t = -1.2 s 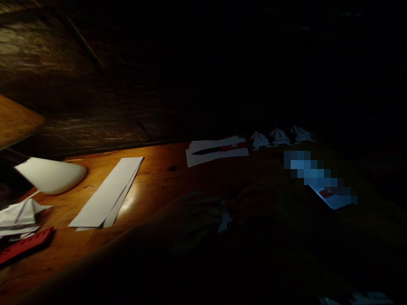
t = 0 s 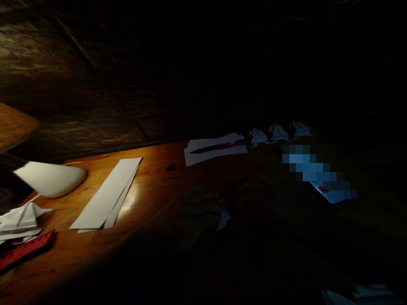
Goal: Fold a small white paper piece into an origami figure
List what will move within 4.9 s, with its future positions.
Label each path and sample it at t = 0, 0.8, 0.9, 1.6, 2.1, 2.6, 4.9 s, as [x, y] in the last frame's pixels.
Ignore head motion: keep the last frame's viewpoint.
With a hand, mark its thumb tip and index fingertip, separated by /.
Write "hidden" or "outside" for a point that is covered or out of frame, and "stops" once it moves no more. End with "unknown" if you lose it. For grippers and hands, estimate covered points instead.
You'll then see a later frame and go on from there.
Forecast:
left hand: [209, 223]/[225, 226] [214, 224]/[233, 215] [214, 224]/[232, 216] [214, 225]/[231, 214] [213, 223]/[233, 213] [201, 221]/[230, 212] unknown
right hand: [244, 217]/[238, 219] [248, 214]/[237, 217] [247, 214]/[238, 217] [248, 211]/[240, 216] [247, 206]/[231, 206] [240, 214]/[230, 207] [241, 222]/[230, 211]

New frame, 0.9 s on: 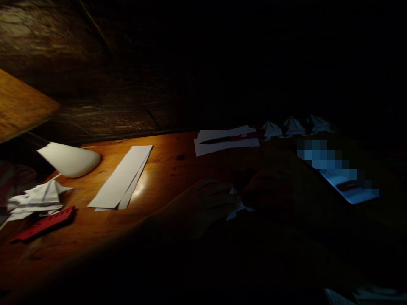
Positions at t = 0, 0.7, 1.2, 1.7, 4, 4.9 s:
small white folded paper: [237, 205] [237, 207] [236, 207] [232, 206] [228, 204] [227, 197]
left hand: [223, 213]/[242, 206] [222, 214]/[240, 205] [222, 212]/[242, 204] [209, 209]/[240, 202] unknown
right hand: [257, 206]/[247, 208] [258, 203]/[249, 207] [257, 198]/[241, 197] [250, 205]/[240, 197] [251, 213]/[240, 201] [251, 205]/[243, 206]

